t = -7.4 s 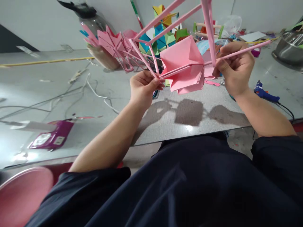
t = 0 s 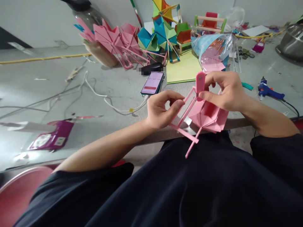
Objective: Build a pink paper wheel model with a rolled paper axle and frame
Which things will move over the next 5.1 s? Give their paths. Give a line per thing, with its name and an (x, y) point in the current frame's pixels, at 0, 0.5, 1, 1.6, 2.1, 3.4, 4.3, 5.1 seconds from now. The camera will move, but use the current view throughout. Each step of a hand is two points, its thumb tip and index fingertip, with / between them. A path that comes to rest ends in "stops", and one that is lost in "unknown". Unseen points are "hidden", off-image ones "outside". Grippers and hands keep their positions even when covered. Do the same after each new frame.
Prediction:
pink paper wheel model with frame: (205, 117) (205, 117) (205, 117) (209, 124) (208, 112) (174, 80) (180, 80) (182, 84)
pink-handled folding knife: (200, 86) (196, 99) (197, 88) (208, 51) (218, 37) (192, 100) (190, 105) (190, 108)
left hand: (184, 101)/(184, 102) (191, 105)/(184, 111) (175, 93)/(174, 93) (186, 151)/(199, 157) (188, 147)/(198, 148) (186, 115)/(184, 94) (181, 109)/(182, 100) (186, 116)/(188, 103)
right hand: (193, 94)/(202, 94) (193, 106)/(198, 108) (208, 86)/(208, 92) (217, 61)/(214, 62) (226, 51)/(222, 53) (197, 102)/(193, 106) (196, 110)/(190, 110) (194, 114)/(189, 113)

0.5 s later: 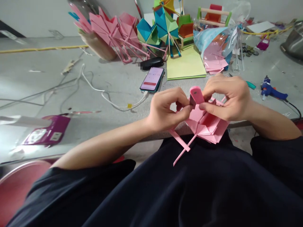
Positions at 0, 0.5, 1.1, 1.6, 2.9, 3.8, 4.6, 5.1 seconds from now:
pink paper wheel model with frame: (205, 122) (205, 122) (210, 123) (210, 111) (175, 76) (182, 76) (183, 81) (184, 82)
pink-handled folding knife: (197, 97) (199, 86) (213, 45) (224, 31) (194, 98) (191, 103) (190, 106) (192, 109)
left hand: (192, 103)/(185, 110) (176, 90)/(175, 90) (186, 150)/(199, 156) (188, 146)/(199, 148) (187, 113)/(185, 92) (182, 107)/(183, 98) (187, 114)/(189, 101) (187, 116)/(189, 104)
right hand: (195, 104)/(200, 106) (211, 83)/(211, 90) (221, 57)/(218, 59) (231, 47)/(227, 48) (198, 100)/(194, 104) (196, 109)/(191, 108) (195, 112)/(189, 112) (196, 114)/(191, 114)

